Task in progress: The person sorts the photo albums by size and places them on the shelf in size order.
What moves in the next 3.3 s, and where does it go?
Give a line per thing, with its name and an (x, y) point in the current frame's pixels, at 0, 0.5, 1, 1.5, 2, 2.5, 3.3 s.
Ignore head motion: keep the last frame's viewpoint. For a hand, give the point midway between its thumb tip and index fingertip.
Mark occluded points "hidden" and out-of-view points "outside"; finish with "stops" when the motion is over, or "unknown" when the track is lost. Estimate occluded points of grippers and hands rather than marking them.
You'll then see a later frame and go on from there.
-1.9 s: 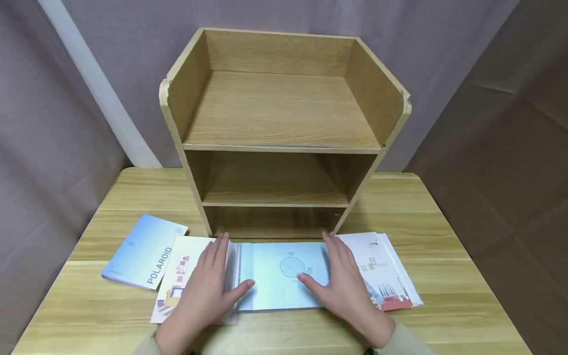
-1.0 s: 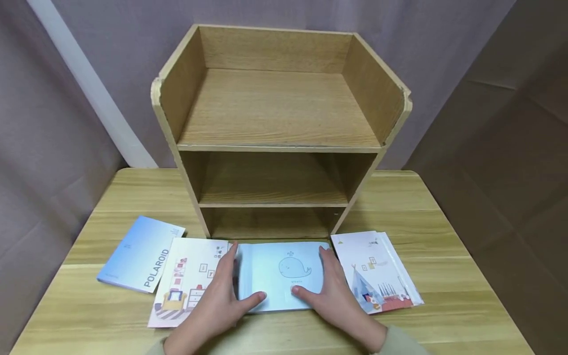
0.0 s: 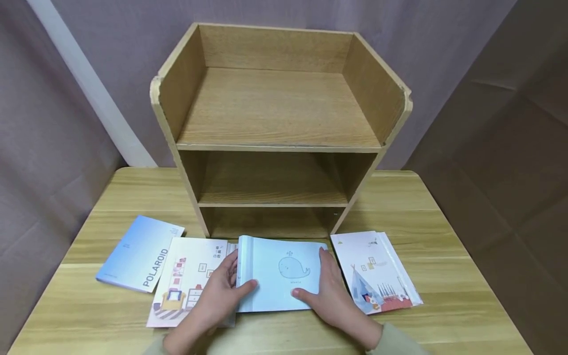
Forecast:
light blue whale album: (280, 275) (280, 275) (279, 274) (273, 268) (267, 261) (271, 253) (281, 230)
left hand: (261, 263) (258, 263) (257, 266) (245, 260) (234, 256) (233, 250) (237, 248)
right hand: (318, 267) (319, 267) (326, 262) (323, 259) (317, 266) (325, 260) (342, 238)

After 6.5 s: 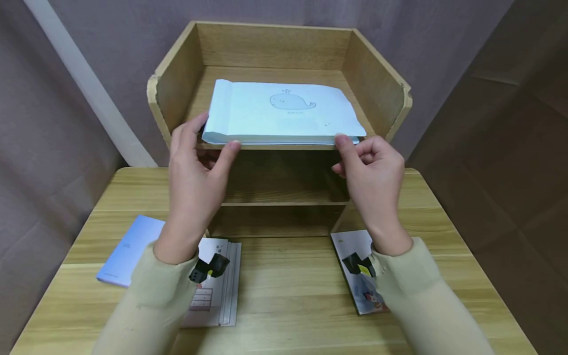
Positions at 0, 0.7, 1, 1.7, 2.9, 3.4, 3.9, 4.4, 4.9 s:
white album with armchair and dresser drawing: (200, 283) (200, 283) (200, 283) (200, 283) (200, 283) (200, 281) (208, 287) (229, 286) (252, 278)
left hand: (234, 129) (227, 163) (232, 199) (223, 248) (201, 267) (198, 266) (203, 270) (219, 267) (237, 260)
right hand: (353, 149) (342, 168) (323, 197) (284, 244) (256, 266) (249, 270) (249, 273) (260, 266) (279, 255)

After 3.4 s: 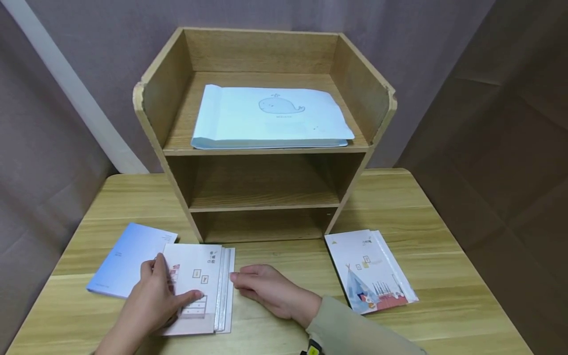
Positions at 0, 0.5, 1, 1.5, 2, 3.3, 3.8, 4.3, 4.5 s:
white album with armchair and dresser drawing: (191, 288) (198, 294) (220, 292) (243, 283) (252, 271) (259, 247) (254, 246) (244, 235) (239, 227)
left hand: (191, 272) (196, 276) (212, 273) (230, 265) (239, 263) (250, 260) (244, 258) (234, 246) (226, 238)
right hand: (243, 275) (242, 278) (254, 270) (273, 258) (283, 251) (293, 231) (290, 231) (282, 241) (278, 248)

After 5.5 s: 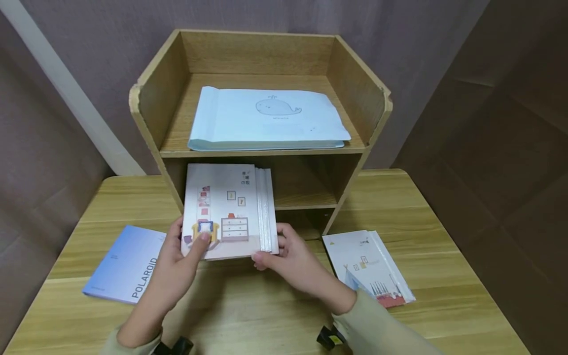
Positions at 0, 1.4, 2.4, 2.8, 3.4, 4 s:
white album with armchair and dresser drawing: (229, 211) (223, 197) (225, 180) stops
left hand: (213, 222) (213, 224) (219, 216) (220, 213) (230, 220) (265, 239)
right hand: (269, 241) (262, 227) (263, 216) (265, 213) (279, 228) (332, 249)

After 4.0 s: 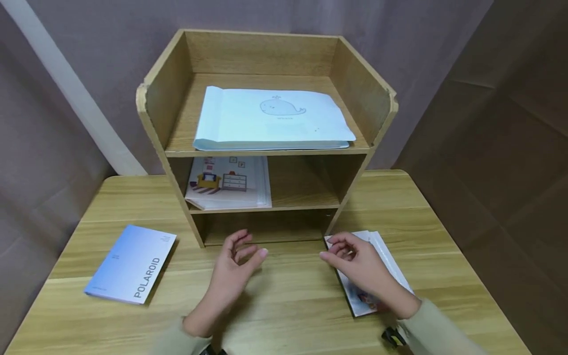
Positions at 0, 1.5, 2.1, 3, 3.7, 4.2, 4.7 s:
white album with teepee drawing: (371, 269) (363, 275) (363, 276) (364, 275) (333, 268) (312, 251) (304, 244)
left hand: (268, 239) (344, 272) (350, 279) (346, 281) (315, 265) (301, 262) (299, 262)
right hand: (335, 249) (388, 253) (389, 255) (386, 249) (357, 244) (342, 231) (337, 222)

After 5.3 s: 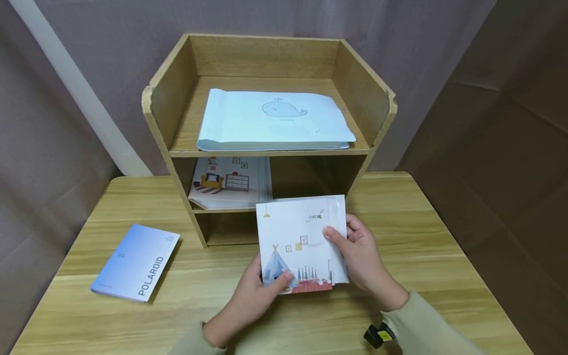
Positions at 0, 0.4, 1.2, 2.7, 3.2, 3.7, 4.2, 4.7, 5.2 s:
white album with teepee drawing: (303, 244) (301, 243) (292, 221) (297, 213) (300, 209) (303, 206) (304, 197) (300, 190) (298, 182)
left hand: (299, 260) (296, 260) (287, 241) (289, 232) (288, 230) (288, 224) (288, 219) (288, 216) (295, 216)
right hand: (335, 222) (334, 221) (329, 236) (330, 241) (338, 235) (342, 227) (339, 224) (337, 217) (336, 213)

